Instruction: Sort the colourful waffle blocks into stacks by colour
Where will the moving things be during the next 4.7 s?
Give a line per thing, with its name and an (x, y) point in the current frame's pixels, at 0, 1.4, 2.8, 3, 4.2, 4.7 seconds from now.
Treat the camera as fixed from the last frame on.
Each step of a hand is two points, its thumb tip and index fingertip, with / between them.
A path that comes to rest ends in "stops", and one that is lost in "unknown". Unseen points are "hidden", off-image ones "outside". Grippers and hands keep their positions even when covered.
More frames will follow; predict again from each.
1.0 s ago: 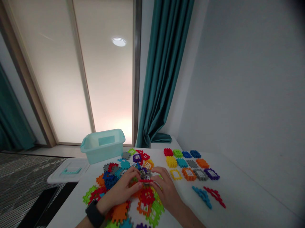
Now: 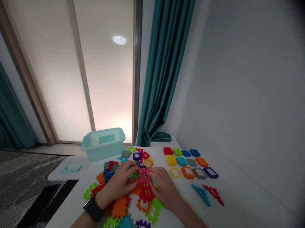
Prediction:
red window waffle block: (144, 175) (161, 158) (169, 150) stops
left hand: (135, 182)/(141, 171) (155, 162)/(156, 156) (165, 151)/(165, 149) (165, 152)/(165, 149) (155, 157)/(155, 154) (142, 161)/(143, 159)
right hand: (152, 181)/(146, 176) (168, 161)/(164, 160) (174, 152)/(171, 150) (174, 153)/(171, 151) (167, 158)/(162, 156) (157, 164)/(152, 162)

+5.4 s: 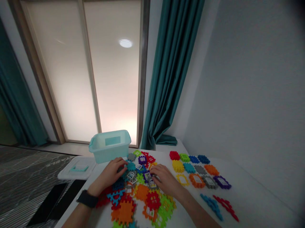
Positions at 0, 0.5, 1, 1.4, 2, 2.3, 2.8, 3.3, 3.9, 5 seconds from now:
grey waffle block with white window: (132, 176) (132, 176) (132, 176) (132, 176) (135, 174) (149, 183) (149, 188) (149, 189) (145, 184) (149, 181)
left hand: (127, 168)/(129, 167) (125, 178)/(126, 174) (132, 183)/(133, 177) (131, 180)/(130, 175) (131, 181)/(133, 174) (141, 193)/(145, 187) (144, 197)/(149, 188) (140, 197)/(150, 179) (144, 194)/(143, 179) (141, 187)/(145, 180)
right hand: (154, 178)/(150, 176) (156, 183)/(151, 180) (157, 194)/(150, 190) (156, 195)/(148, 190) (157, 195)/(149, 188) (155, 198)/(150, 175) (156, 198)/(149, 183) (158, 198)/(150, 184) (158, 194)/(149, 182) (157, 186)/(152, 183)

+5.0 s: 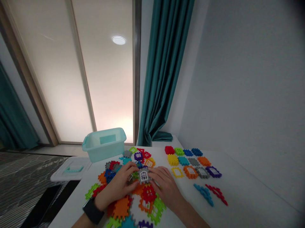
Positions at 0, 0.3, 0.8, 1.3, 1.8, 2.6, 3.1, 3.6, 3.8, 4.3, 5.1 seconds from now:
grey waffle block with white window: (144, 175) (147, 178) (147, 178) (145, 180) (144, 176) (149, 176) (170, 173) (195, 171) (202, 170) stops
left hand: (137, 183)/(141, 175) (141, 182)/(143, 181) (142, 185)/(143, 185) (143, 185)/(141, 182) (142, 187)/(138, 174) (141, 181)/(144, 173) (163, 178)/(164, 171) (187, 174)/(188, 168) (189, 172)/(189, 166) (189, 172)/(190, 168) (190, 176)/(193, 170)
right hand: (152, 180)/(147, 178) (154, 175)/(151, 177) (151, 172)/(149, 176) (152, 182)/(147, 184) (152, 185)/(147, 178) (156, 184)/(151, 178) (175, 180)/(170, 174) (200, 178)/(194, 171) (208, 177)/(202, 169) stops

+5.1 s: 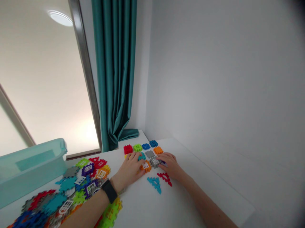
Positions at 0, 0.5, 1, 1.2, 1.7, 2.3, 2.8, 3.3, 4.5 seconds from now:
orange square waffle block: (73, 220) (73, 220) (73, 220) (73, 220) (73, 220) (75, 217) (80, 204) (82, 205) (86, 197)
left hand: (144, 171)/(146, 164) (134, 173)/(136, 167) (101, 182)/(103, 177) (90, 190)/(94, 185) (77, 217)/(82, 202) outside/(83, 207) (83, 215)/(85, 194) (87, 215)/(87, 193) (80, 207)/(83, 193)
right hand: (160, 165)/(155, 160) (150, 164)/(144, 161) (123, 173)/(117, 168) (112, 184)/(104, 179) (103, 202)/(92, 197) (101, 204)/(91, 201) (97, 207)/(87, 203) (96, 209)/(86, 207) (99, 196)/(94, 197)

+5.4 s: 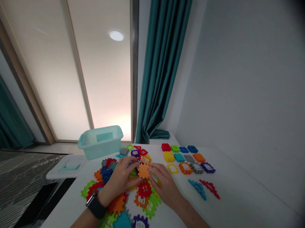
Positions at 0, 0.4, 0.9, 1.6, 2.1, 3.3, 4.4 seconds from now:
orange square waffle block: (144, 171) (144, 171) (144, 171) (145, 172) (145, 173) (172, 167) (200, 156)
left hand: (140, 177)/(140, 166) (139, 178)/(140, 166) (139, 178)/(140, 166) (143, 181)/(141, 170) (138, 178)/(141, 168) (165, 171)/(167, 164) (194, 156)/(195, 154)
right hand: (152, 177)/(147, 172) (152, 177)/(147, 174) (153, 176)/(147, 174) (152, 175)/(149, 174) (154, 179)/(148, 177) (181, 172)/(175, 169) (207, 159)/(201, 156)

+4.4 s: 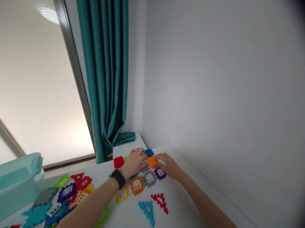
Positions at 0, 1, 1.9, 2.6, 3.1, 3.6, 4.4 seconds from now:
left hand: (147, 164)/(147, 161) (150, 164)/(150, 161) (145, 166)/(144, 163) (117, 181)/(117, 174) (80, 207)/(82, 202) outside outside
right hand: (158, 163)/(153, 161) (160, 163)/(156, 161) (157, 165)/(150, 165) (131, 175)/(125, 175) (101, 199)/(94, 197) outside/(73, 227) outside

